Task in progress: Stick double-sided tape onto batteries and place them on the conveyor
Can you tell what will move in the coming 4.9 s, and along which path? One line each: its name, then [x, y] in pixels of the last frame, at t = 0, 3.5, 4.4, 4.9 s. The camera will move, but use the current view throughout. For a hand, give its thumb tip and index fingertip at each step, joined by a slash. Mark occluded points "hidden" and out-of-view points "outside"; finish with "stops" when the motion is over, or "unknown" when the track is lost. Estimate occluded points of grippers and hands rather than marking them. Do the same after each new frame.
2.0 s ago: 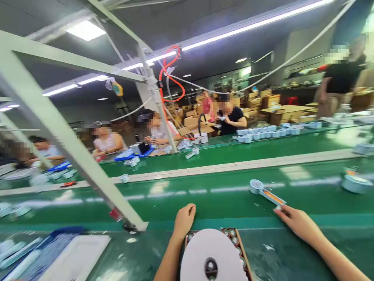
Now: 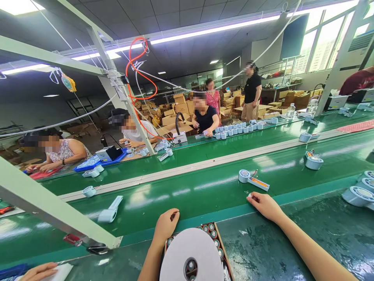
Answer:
white double-sided tape roll: [191, 262] outside [187, 270] [198, 267]
orange cylindrical battery: hidden outside [240, 244] [296, 199]
left hand: [178, 213]/[180, 212] outside outside/[198, 275] outside/[206, 267]
right hand: [247, 197]/[253, 204] outside [240, 249]/[240, 228] [291, 202]/[292, 200]

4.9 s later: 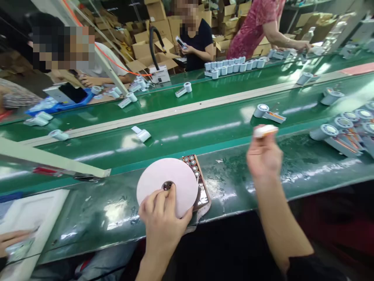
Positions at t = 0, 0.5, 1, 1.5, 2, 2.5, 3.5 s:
orange cylindrical battery: [266, 131] [276, 170] [281, 153] [237, 113] [238, 119] [239, 127] hidden
light blue handheld fan housing: [141, 134] [180, 131] [208, 128] [218, 131] [224, 133] [228, 135] [229, 133]
right hand: [260, 134]/[261, 133] [277, 172]/[275, 164] [282, 154]/[279, 144] [229, 123]/[227, 119] [232, 126]/[230, 120] [234, 135]/[231, 130] [235, 138]/[239, 131]

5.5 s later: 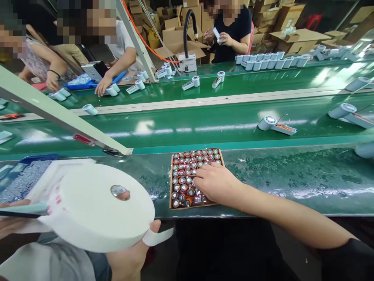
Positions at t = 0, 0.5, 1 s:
white double-sided tape roll: hidden [145, 188] [165, 168]
orange cylindrical battery: hidden [200, 187] [227, 175]
right hand: [200, 184]/[201, 186] [204, 191]/[202, 184] [229, 181]/[221, 177]

